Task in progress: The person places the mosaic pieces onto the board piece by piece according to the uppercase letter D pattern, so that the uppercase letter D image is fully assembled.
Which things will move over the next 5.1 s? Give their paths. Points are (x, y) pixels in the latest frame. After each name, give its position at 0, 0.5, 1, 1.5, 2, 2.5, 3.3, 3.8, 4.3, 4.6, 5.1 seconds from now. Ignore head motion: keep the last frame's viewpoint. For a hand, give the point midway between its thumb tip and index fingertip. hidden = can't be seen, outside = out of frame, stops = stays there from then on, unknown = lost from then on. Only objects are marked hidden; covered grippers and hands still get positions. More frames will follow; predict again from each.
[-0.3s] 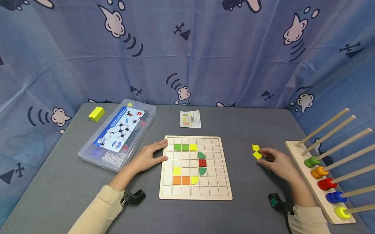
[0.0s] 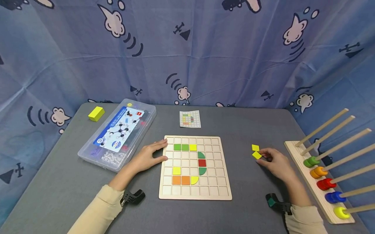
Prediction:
yellow square mosaic tile: (257, 155) (256, 156) (251, 155) (229, 158) (204, 161) (188, 159) (176, 162) stops
right hand: (263, 157) (263, 157) (258, 156) (236, 159) (211, 161) (195, 160) (185, 162) (185, 163) (186, 159) (196, 152) (235, 143)

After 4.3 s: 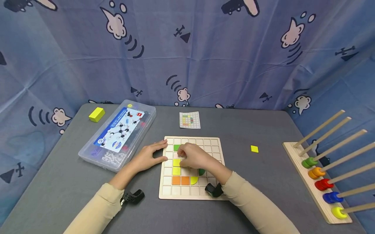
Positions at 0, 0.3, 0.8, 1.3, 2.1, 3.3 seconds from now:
yellow square mosaic tile: (254, 149) (254, 149) (254, 149) (254, 149) (241, 144) hidden
right hand: (186, 160) (196, 152) (235, 143) (258, 145) (247, 144) unknown

